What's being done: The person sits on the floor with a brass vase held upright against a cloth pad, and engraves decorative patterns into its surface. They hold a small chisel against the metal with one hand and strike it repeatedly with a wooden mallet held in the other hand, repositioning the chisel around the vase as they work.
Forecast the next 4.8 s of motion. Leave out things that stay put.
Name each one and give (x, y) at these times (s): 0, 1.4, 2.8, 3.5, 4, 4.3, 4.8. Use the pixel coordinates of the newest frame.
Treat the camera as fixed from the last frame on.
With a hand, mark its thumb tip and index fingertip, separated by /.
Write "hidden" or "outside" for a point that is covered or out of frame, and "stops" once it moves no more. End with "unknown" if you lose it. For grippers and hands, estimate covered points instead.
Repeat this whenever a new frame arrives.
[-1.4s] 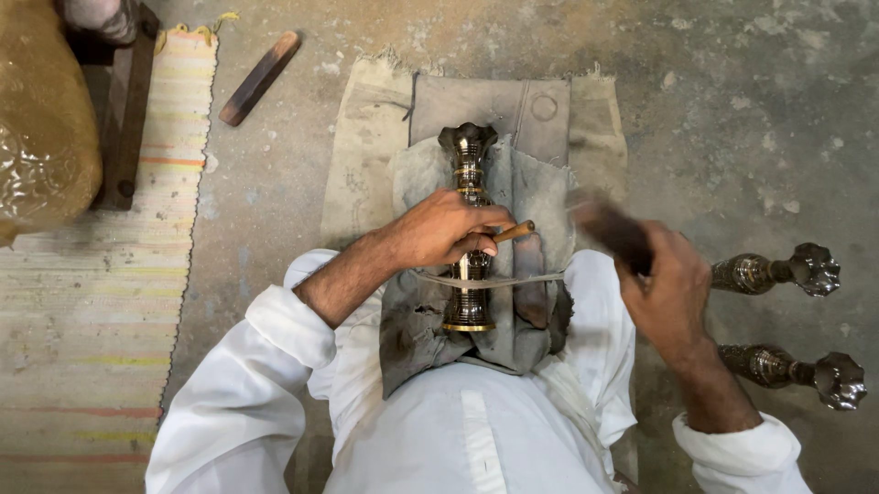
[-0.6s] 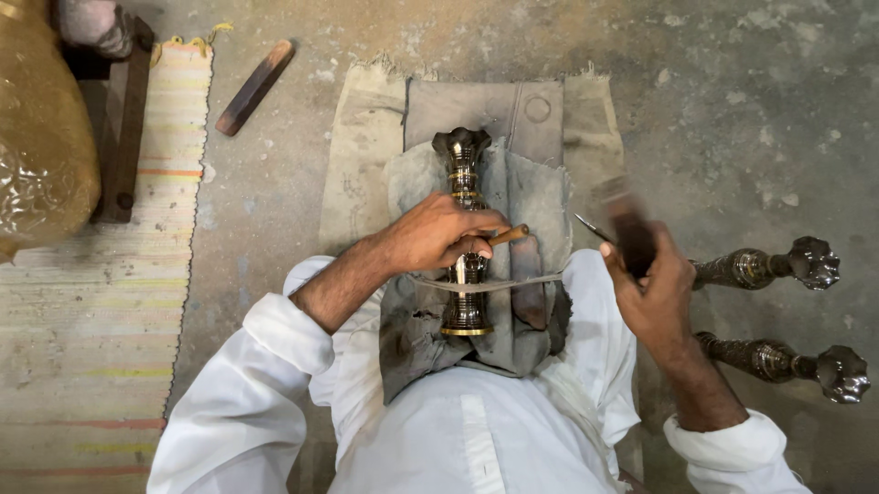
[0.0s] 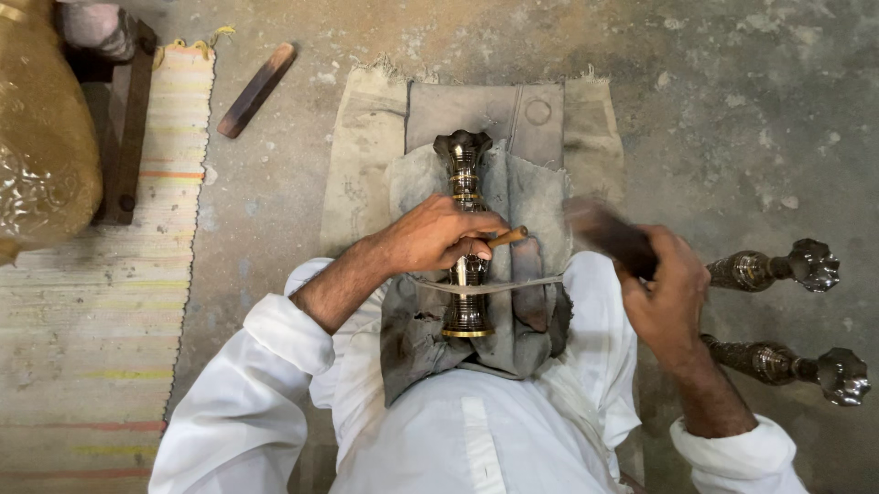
long dark wooden mallet: (629, 247) (592, 297) (603, 291) (605, 295) (576, 290) (574, 258) (571, 183)
small orange-brown chisel: (503, 240) (512, 249) (512, 249) (507, 254) (461, 211) (453, 244) (456, 248)
left hand: (491, 257)/(504, 234) (499, 267)/(515, 241) (498, 264)/(516, 237) (493, 271)/(510, 246) (465, 238)/(457, 203) (474, 252)/(454, 232) (476, 251)/(452, 237)
right hand: (626, 258)/(632, 234) (587, 321)/(605, 283) (589, 303)/(614, 281) (600, 307)/(618, 280) (562, 327)/(567, 304) (564, 285)/(577, 267) (560, 184)/(549, 171)

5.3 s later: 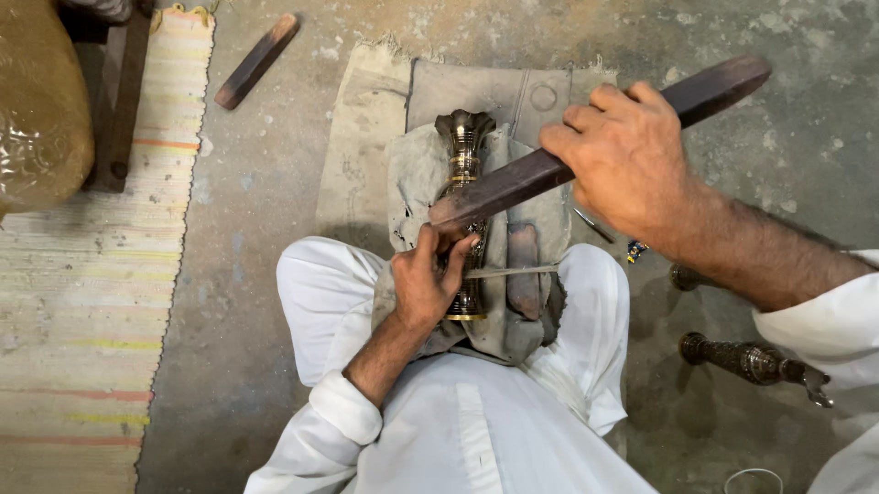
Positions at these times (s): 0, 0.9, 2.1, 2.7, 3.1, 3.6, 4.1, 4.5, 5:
long dark wooden mallet: (597, 144) (599, 137) (603, 148) (618, 148) (598, 163) (594, 155) (588, 137) (600, 179) (599, 172)
small orange-brown chisel: (449, 236) (451, 236) (445, 232) (452, 240) (453, 239) (457, 235) (451, 233) (429, 217) (457, 229)
left hand: (472, 238)/(447, 235) (475, 238)/(452, 233) (468, 241)/(452, 222) (473, 246)/(458, 229) (473, 244)/(457, 222) (474, 245)/(458, 219) (472, 241)/(453, 217) (445, 228)/(432, 201) (472, 244)/(461, 213)
right hand: (579, 156)/(565, 146) (584, 155)/(563, 134) (595, 167)/(573, 141) (593, 156)/(582, 144) (599, 178)/(585, 161) (595, 167)/(576, 138) (591, 151)/(588, 128) (598, 202)/(595, 174) (581, 189)/(599, 174)

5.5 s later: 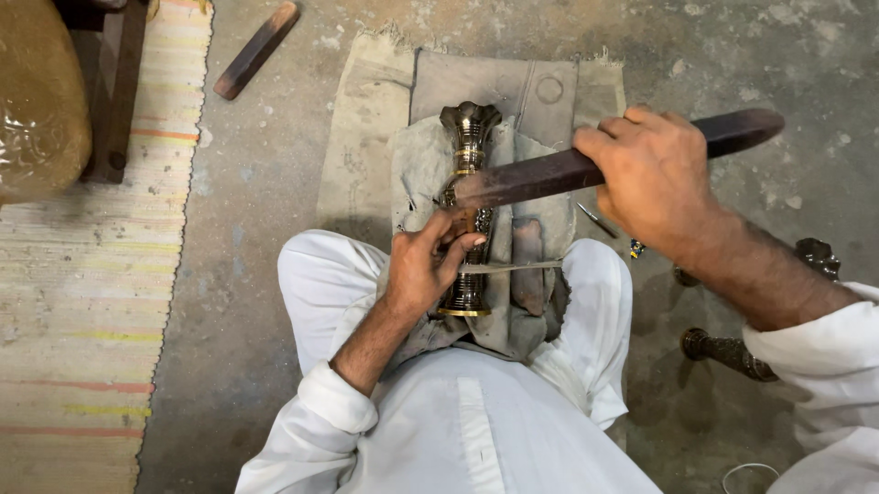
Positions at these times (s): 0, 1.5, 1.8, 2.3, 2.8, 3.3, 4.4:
long dark wooden mallet: (618, 158) (615, 179) (619, 182) (625, 169) (637, 176) (586, 248) (590, 250)
small orange-brown chisel: (463, 224) (476, 220) (476, 220) (480, 222) (482, 225) (520, 310) (508, 221)
left hand: (479, 238)/(462, 214) (480, 239)/(478, 205) (478, 238)/(482, 202) (474, 238)/(484, 202) (467, 239)/(484, 207) (515, 318)/(525, 294) (501, 240)/(509, 210)
right hand: (611, 168)/(593, 150) (616, 187)/(609, 170) (615, 193)/(613, 178) (605, 186)/(623, 164) (610, 191)/(635, 176) (553, 268)/(559, 260) (568, 275)/(580, 265)

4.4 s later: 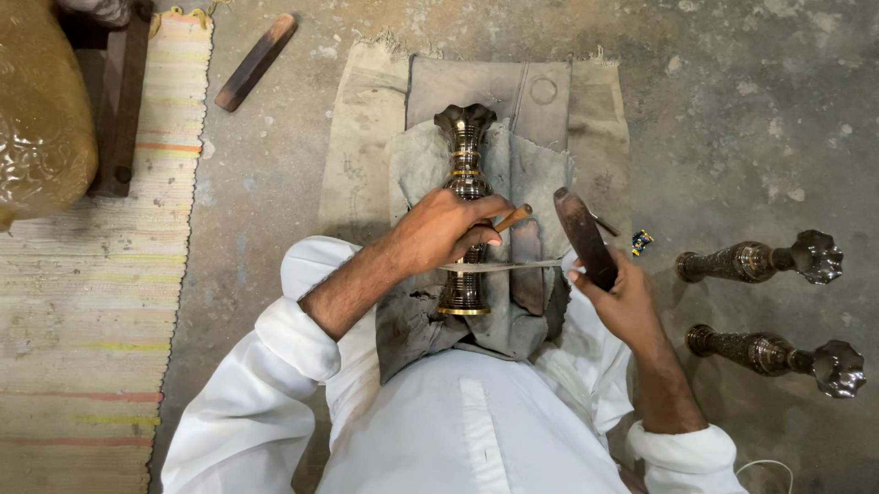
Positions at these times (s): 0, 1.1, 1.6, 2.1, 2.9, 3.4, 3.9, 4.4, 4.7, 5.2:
long dark wooden mallet: (591, 248) (624, 220) (624, 219) (631, 207) (632, 235) (627, 234) (614, 248) (556, 272) (547, 276) (554, 284)
small orange-brown chisel: (507, 222) (506, 215) (504, 215) (508, 218) (507, 224) (508, 225) (436, 188) (516, 296) (540, 289) (429, 201)
left hand: (500, 241)/(507, 211) (501, 236)/(505, 207) (501, 235)/(502, 206) (505, 236)/(507, 209) (504, 239)/(511, 216) (504, 241)/(511, 215) (449, 207)/(441, 178) (517, 311)/(514, 290) (524, 309)/(527, 287) (444, 220)/(434, 192)
right hand: (570, 274)/(581, 264) (619, 229)/(618, 209) (616, 229)/(618, 205) (605, 217)/(627, 202) (624, 239)/(627, 222) (623, 240)/(627, 221) (611, 253)/(594, 245) (523, 288)/(531, 280) (515, 289)/(523, 279) (537, 281)/(527, 270)

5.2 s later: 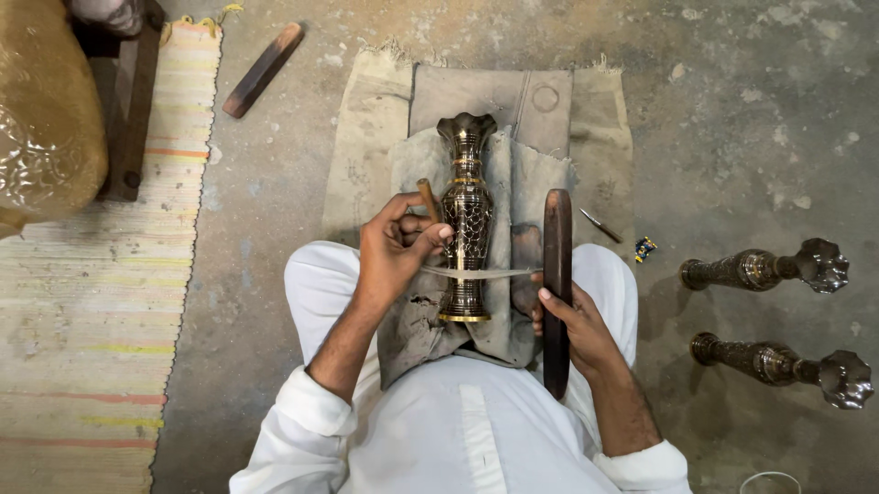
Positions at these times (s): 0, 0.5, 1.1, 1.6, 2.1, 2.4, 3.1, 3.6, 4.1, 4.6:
long dark wooden mallet: (556, 291) (559, 275) (559, 192) (610, 155) (610, 148) (604, 147) (591, 145) (576, 133) (577, 131) (598, 152)
small orange-brown chisel: (431, 207) (448, 213) (449, 221) (455, 219) (454, 217) (455, 221) stops
left hand: (446, 226)/(437, 198) (465, 227)/(450, 201) (467, 233)/(448, 209) (471, 232)/(450, 209) (472, 229)/(450, 204) stops
right hand: (539, 287)/(529, 276) (544, 282)/(531, 266) (551, 206)/(555, 180) (603, 162)/(575, 136) (599, 160)/(581, 132) (596, 160)/(576, 136) (590, 156)/(570, 132) (578, 155)/(580, 129) (588, 156)/(589, 132) (595, 168)/(581, 142)

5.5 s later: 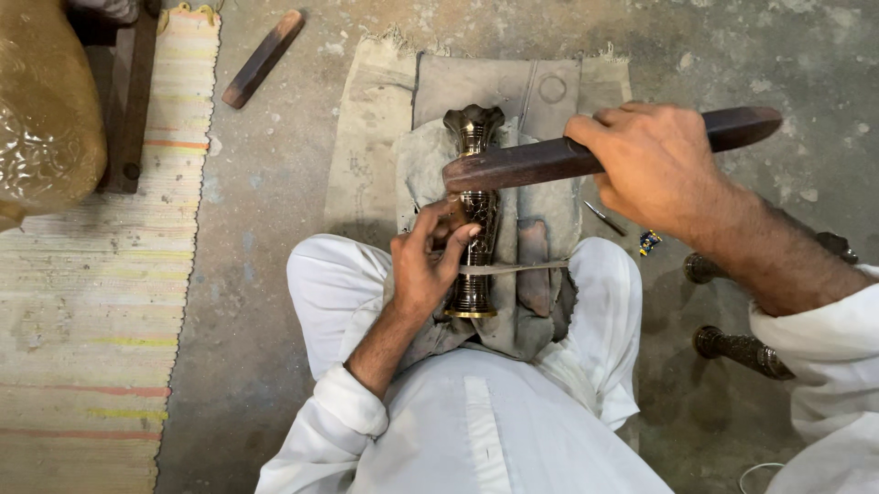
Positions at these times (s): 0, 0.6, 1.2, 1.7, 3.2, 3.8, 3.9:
long dark wooden mallet: (611, 150) (581, 143) (582, 120) (614, 145) (622, 193) (633, 215) (622, 206)
small orange-brown chisel: (456, 215) (462, 213) (464, 210) (420, 193) (496, 218) (465, 210) (445, 207)
left hand: (476, 224)/(456, 198) (477, 226)/(457, 200) (482, 224)/(463, 193) (443, 200)/(427, 181) (486, 237)/(495, 206) (474, 225)/(470, 193) (464, 222)/(447, 197)
right hand: (610, 171)/(587, 138) (588, 155)/(569, 129) (571, 149)/(579, 114) (609, 166)/(593, 131) (611, 209)/(621, 189) (626, 227)/(634, 203) (606, 228)/(621, 206)

